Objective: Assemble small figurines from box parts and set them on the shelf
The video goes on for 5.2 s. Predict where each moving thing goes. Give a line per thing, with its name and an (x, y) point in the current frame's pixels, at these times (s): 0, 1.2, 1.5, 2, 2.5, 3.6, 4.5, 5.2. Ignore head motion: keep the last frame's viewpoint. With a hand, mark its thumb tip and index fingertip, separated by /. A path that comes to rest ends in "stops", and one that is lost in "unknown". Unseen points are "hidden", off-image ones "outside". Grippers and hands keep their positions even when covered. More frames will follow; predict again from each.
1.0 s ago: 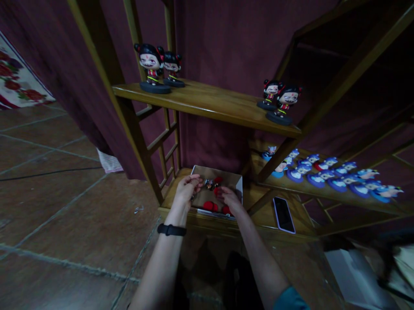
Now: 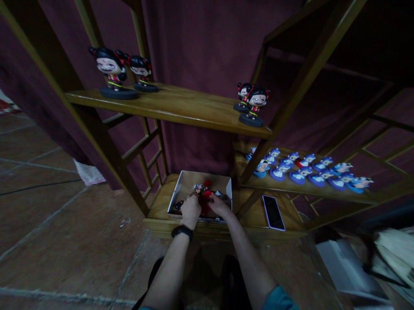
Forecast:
small black-haired figurine in red: hidden (208, 190) (206, 189) (208, 191) (200, 188) (198, 191) (211, 196) (216, 193)
left hand: (195, 204)/(197, 200) (175, 185)/(175, 182) (175, 184)/(175, 182) (180, 184)/(178, 182) (192, 187)/(191, 185) (191, 190)/(185, 185) (210, 203)/(209, 195) (206, 198)/(206, 188)
right hand: (211, 203)/(209, 199) (213, 197)/(209, 189) (208, 201)/(204, 191) (211, 197)/(209, 189) (202, 190)/(202, 184) (202, 199)/(200, 193) (212, 197)/(212, 193) (213, 193)/(214, 189)

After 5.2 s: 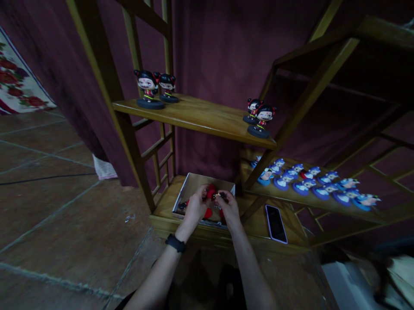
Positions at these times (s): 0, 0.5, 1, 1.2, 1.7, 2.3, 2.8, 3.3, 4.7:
small black-haired figurine in red: (221, 196) (221, 197) (221, 197) (220, 198) (219, 196) (215, 198) (215, 198) (213, 198) (216, 205)
round red figurine base: (210, 194) (211, 194) (212, 196) (212, 196) (212, 195) (211, 201) (212, 203) (211, 204) (214, 213)
left hand: (211, 201)/(212, 191) (212, 201)/(213, 192) (212, 201)/(215, 194) (212, 201)/(214, 195) (213, 198)/(211, 196) (211, 200)/(208, 198) (213, 201)/(208, 199) (211, 203)/(208, 201) (222, 219)/(211, 205)

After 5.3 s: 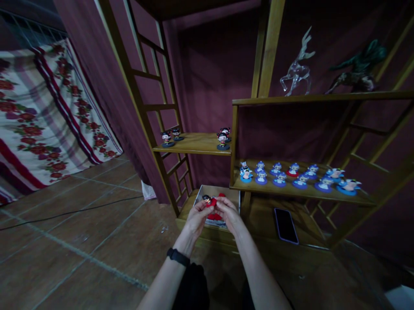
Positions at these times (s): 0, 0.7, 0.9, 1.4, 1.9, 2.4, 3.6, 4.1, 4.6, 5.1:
small black-haired figurine in red: (208, 200) (197, 228) (192, 232) (204, 226) (204, 230) (202, 233) (203, 228) (203, 228) (204, 230) (204, 232)
round red figurine base: (213, 203) (203, 225) (197, 226) (200, 232) (203, 240) (202, 242) (204, 233) (203, 234) (205, 236) (204, 240)
left hand: (214, 209)/(211, 201) (207, 232)/(202, 220) (200, 237)/(196, 222) (206, 239)/(202, 225) (201, 236)/(202, 230) (201, 237)/(201, 234) (201, 234)/(202, 233) (199, 232)/(202, 236) (204, 242)/(203, 233) (203, 240)/(202, 235)
right hand: (219, 205)/(218, 201) (208, 231)/(209, 223) (200, 236)/(203, 226) (206, 233)/(207, 228) (204, 235)/(206, 231) (202, 237)/(204, 234) (208, 232)/(208, 232) (209, 231)/(208, 234) (208, 232)/(208, 229) (206, 237)/(207, 230)

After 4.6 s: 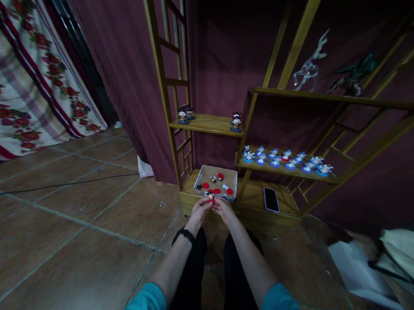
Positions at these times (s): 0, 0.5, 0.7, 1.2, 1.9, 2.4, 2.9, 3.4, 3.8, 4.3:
small black-haired figurine in red: (211, 197) (211, 199) (210, 199) (210, 203) (210, 206) (210, 206) (212, 200) (211, 197) (209, 196) (208, 199)

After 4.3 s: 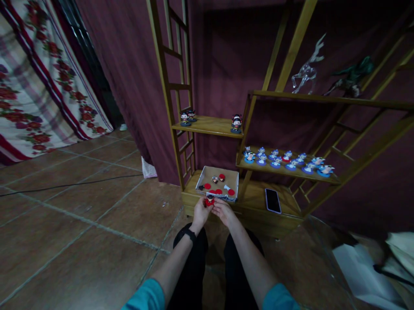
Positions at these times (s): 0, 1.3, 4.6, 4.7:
right hand: (214, 204)/(213, 199) (212, 204)/(212, 200) (236, 202)/(237, 195) (228, 206)/(229, 198)

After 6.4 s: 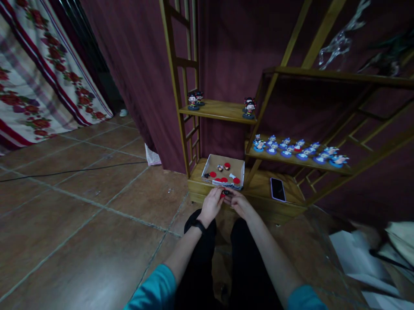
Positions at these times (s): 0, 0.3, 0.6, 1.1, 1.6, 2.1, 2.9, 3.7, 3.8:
right hand: (231, 203)/(227, 189) (227, 198)/(225, 191) (226, 195)/(225, 193) (227, 194)/(226, 193) (224, 194)/(226, 194) (224, 194)/(225, 195) (227, 194)/(226, 192) stops

